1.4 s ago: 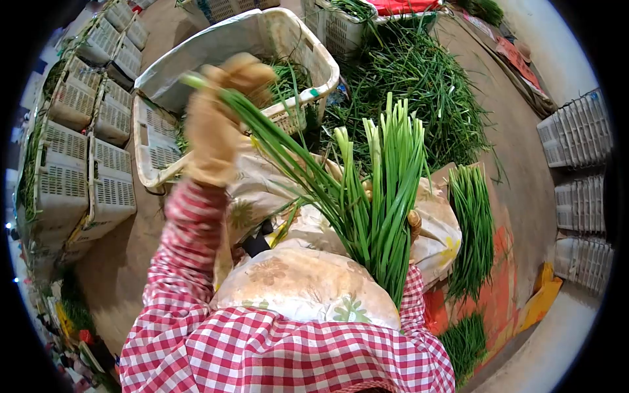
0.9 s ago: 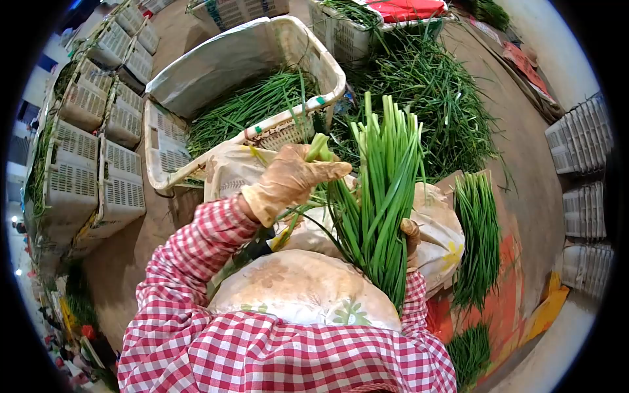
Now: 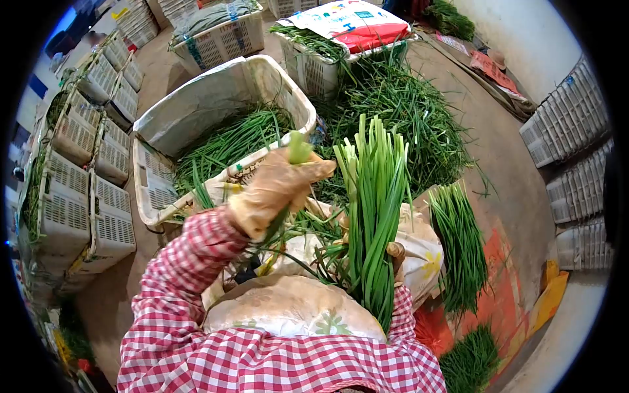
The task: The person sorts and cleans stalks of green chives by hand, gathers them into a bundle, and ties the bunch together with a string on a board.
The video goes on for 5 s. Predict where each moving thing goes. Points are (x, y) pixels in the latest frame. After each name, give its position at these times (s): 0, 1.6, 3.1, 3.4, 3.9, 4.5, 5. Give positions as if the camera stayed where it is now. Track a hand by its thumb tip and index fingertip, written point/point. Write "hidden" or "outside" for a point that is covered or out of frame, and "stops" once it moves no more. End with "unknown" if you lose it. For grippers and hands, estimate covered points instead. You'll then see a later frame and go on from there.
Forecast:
large bunch of green chives: (374, 211) (317, 176) (307, 202) (305, 204) (304, 200) (292, 197) (298, 199)
loose chive leaves: hidden hidden hidden hidden outside (354, 185) hidden
left hand: (328, 162)/(321, 168) (295, 127)/(343, 125) (327, 154)/(340, 132) (323, 155)/(340, 136) (301, 151)/(329, 141) (291, 152)/(311, 156) (300, 153)/(331, 141)
right hand: (396, 246)/(358, 222) (336, 46)/(294, 50) (299, 150)/(289, 131) (301, 134)/(307, 132) outside (351, 147)/(369, 152) (351, 44)/(350, 42)

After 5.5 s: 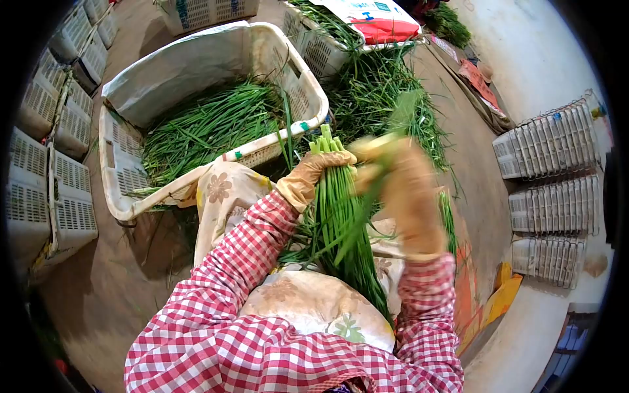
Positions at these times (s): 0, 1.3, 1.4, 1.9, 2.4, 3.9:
large bunch of green chives: (341, 211) (350, 241) (349, 228) (343, 163) (304, 137) (479, 172)
left hand: (342, 154)/(351, 155) (362, 166)/(368, 168) (363, 173)/(366, 174) (313, 47)/(318, 52) outside (548, 178)/(540, 159)
right hand: (396, 145)/(375, 147) (328, 234)/(341, 214) (325, 231)/(337, 224) (337, 240)/(339, 237) (389, 211)/(392, 211) (382, 183)/(499, 125)

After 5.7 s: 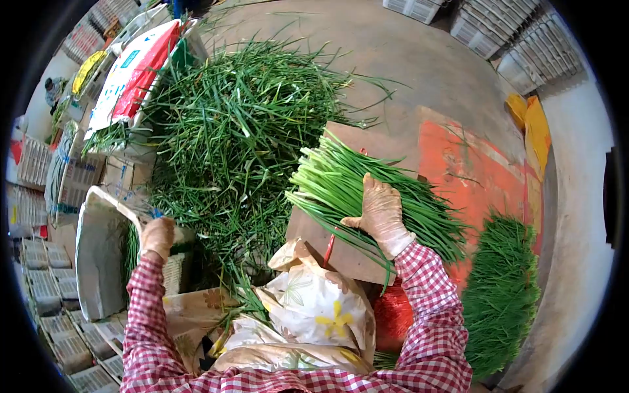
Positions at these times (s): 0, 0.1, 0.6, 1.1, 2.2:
large bunch of green chives: (364, 192) (363, 194) (370, 198) (365, 212) (355, 209)
left hand: (169, 224)/(164, 228) (209, 211)/(207, 221) (371, 161)/(363, 136) (362, 186)/(351, 174) (311, 254)/(335, 251)
right hand: (347, 223)/(372, 175) (347, 222)/(372, 175) (346, 221)/(380, 177) (362, 163)/(385, 141) (334, 155)/(336, 155)

